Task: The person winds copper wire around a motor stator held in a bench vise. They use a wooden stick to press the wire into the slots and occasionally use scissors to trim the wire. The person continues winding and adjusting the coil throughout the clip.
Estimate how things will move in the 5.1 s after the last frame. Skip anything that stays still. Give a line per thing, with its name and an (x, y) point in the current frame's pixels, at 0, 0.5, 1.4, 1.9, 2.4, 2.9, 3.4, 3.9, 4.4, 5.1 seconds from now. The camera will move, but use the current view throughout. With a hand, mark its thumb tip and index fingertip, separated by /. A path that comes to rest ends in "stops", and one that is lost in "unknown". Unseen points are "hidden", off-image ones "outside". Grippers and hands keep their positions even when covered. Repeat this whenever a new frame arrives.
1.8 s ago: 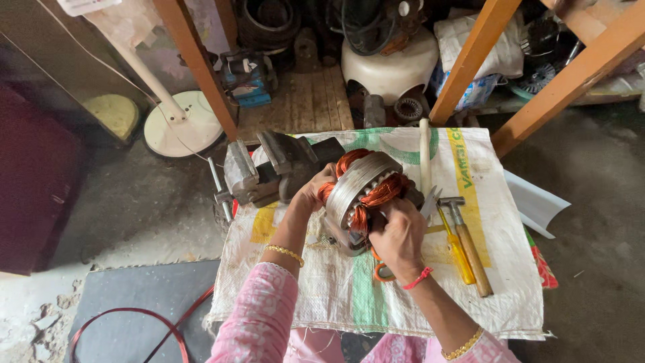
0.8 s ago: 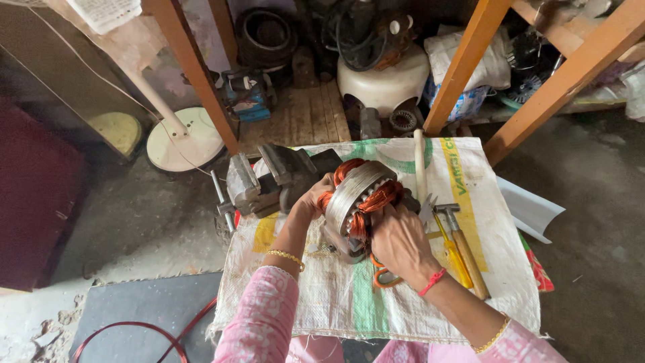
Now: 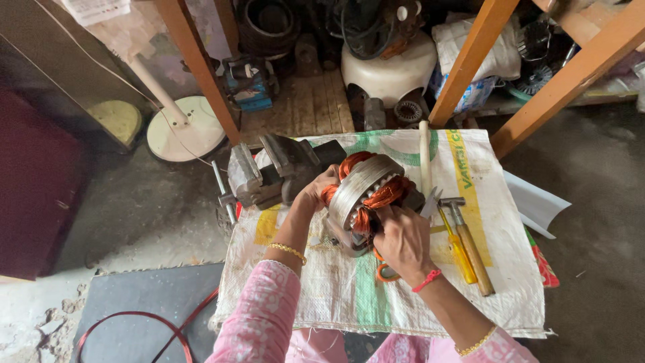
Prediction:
right hand: (384, 228)/(380, 210) (384, 226)/(388, 212) (379, 225)/(383, 215) (380, 224)/(381, 212) (374, 231)/(384, 231) (380, 224)/(389, 203) (384, 224)/(380, 213) (393, 226)/(389, 213) (385, 232)/(391, 225) (369, 218)/(379, 203)

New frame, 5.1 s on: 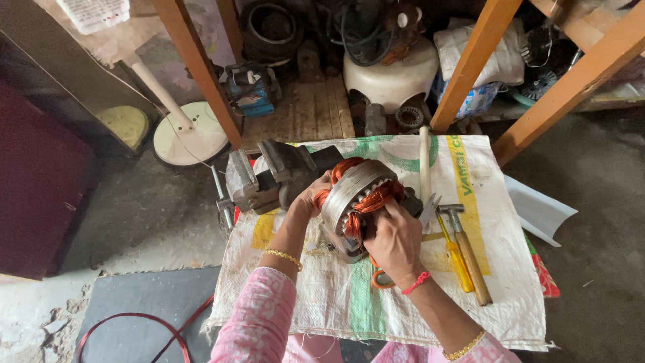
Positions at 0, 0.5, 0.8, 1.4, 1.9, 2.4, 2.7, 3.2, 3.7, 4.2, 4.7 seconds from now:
flat wooden stick: (432, 236) (432, 236) (432, 236) (432, 236) (432, 236) (432, 236) (432, 236) (432, 236) (429, 243) (406, 219) hidden
left hand: (347, 184)/(345, 174) (346, 183)/(343, 173) (345, 182)/(344, 171) (345, 186)/(342, 175) (336, 188)/(341, 177) (318, 228)/(311, 216) (319, 235)/(313, 215) (317, 236)/(314, 217) (325, 239)/(311, 203) (348, 245)/(342, 197) (320, 186)/(336, 185)
right hand: (361, 223)/(370, 208) (359, 217)/(368, 203) (361, 214)/(370, 202) (377, 224)/(377, 213) (449, 229)/(452, 226) (428, 242)/(433, 238) (436, 243)/(440, 231) (434, 257)/(446, 227) (438, 249)/(438, 236) (419, 227)/(415, 214) (372, 219)/(373, 214)

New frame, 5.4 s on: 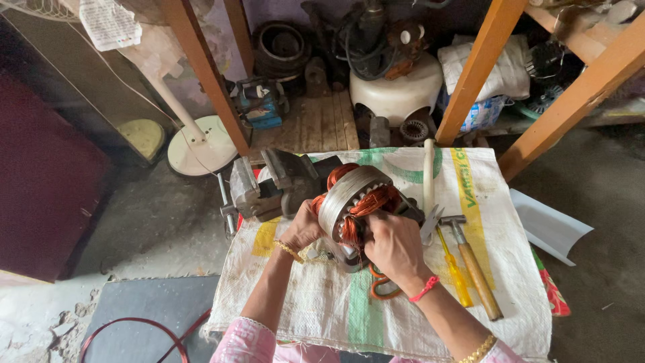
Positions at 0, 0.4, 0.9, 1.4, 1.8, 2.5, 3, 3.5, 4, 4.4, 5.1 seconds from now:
left hand: (340, 232)/(343, 204) (330, 218)/(337, 203) (338, 234)/(340, 208) (338, 230)/(341, 210) (341, 234)/(344, 212) (341, 234)/(342, 213) (338, 230)/(341, 211) (340, 233)/(341, 215) (338, 232)/(340, 212) (340, 232)/(341, 214) (353, 262)/(335, 186)
right hand: (372, 235)/(369, 223) (370, 223)/(373, 225) (373, 230)/(374, 232) (383, 232)/(384, 235) (372, 221)/(370, 214) (365, 226)/(371, 227) (381, 235)/(382, 235) (378, 227)/(380, 219) (381, 232)/(385, 235) (386, 234)/(376, 226) (382, 224)/(375, 213)

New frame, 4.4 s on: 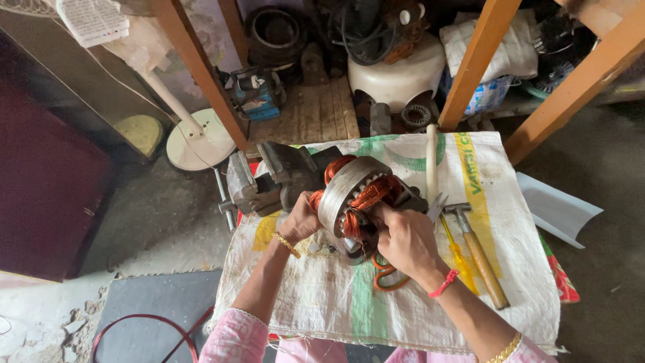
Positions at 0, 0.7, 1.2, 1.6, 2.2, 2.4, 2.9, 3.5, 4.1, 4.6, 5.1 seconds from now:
flat wooden stick: hidden (379, 209) hidden hidden hidden hidden hidden hidden (371, 224) (377, 245) (378, 222)
left hand: (340, 226)/(341, 208) (354, 258)/(333, 179) (365, 244)/(340, 191) (351, 242)/(339, 200) (345, 240)/(336, 200) (344, 239)/(337, 201) (345, 243)/(339, 201) stops
right hand: (388, 228)/(377, 220) (383, 218)/(375, 206) (375, 218)/(366, 205) (376, 216)/(370, 210) (373, 217)/(374, 215) (373, 220)/(376, 221) (375, 212)/(373, 208) (369, 215)/(366, 213) (372, 226)/(372, 227) (380, 242)/(373, 234) (382, 226)/(379, 226)

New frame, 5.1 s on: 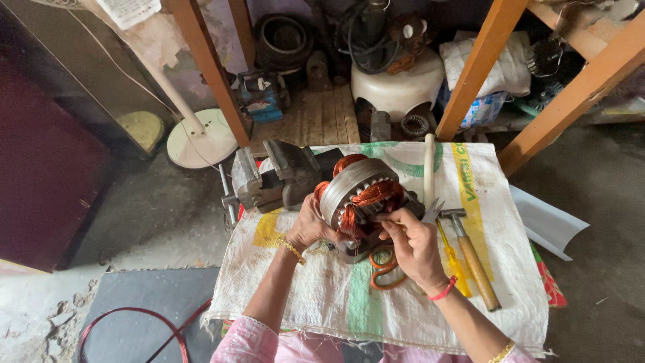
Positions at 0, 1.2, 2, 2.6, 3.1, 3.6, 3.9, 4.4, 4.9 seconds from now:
flat wooden stick: (381, 218) (379, 213) (375, 210) (376, 231) (382, 236) (394, 212) (388, 203) stops
right hand: (385, 222)/(382, 222) (384, 217)/(381, 217) (377, 215)/(379, 218) (373, 227)/(376, 226) (375, 230)/(380, 226) (383, 211)/(385, 207) (376, 203)/(377, 202) (378, 206)/(380, 202) (377, 207)/(381, 208)

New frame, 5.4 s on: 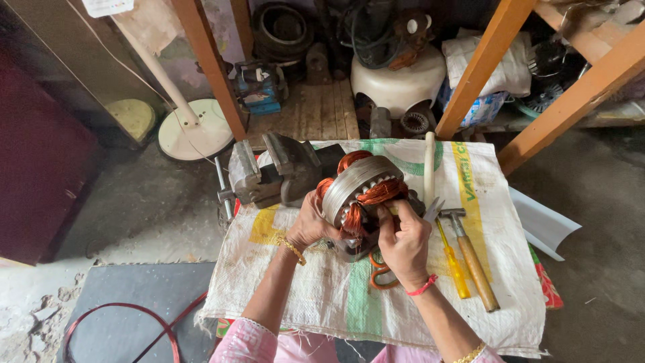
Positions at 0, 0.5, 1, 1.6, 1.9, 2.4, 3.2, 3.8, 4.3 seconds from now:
flat wooden stick: (391, 210) (393, 211) (389, 212) (451, 224) hidden hidden hidden hidden hidden
right hand: (382, 208)/(384, 207) (386, 211)/(386, 208) (385, 213)/(385, 209) (440, 222)/(453, 220) (399, 227)/(430, 206) (367, 216)/(391, 186) (378, 218)/(395, 182) (381, 222)/(393, 190) (379, 221)/(390, 187)

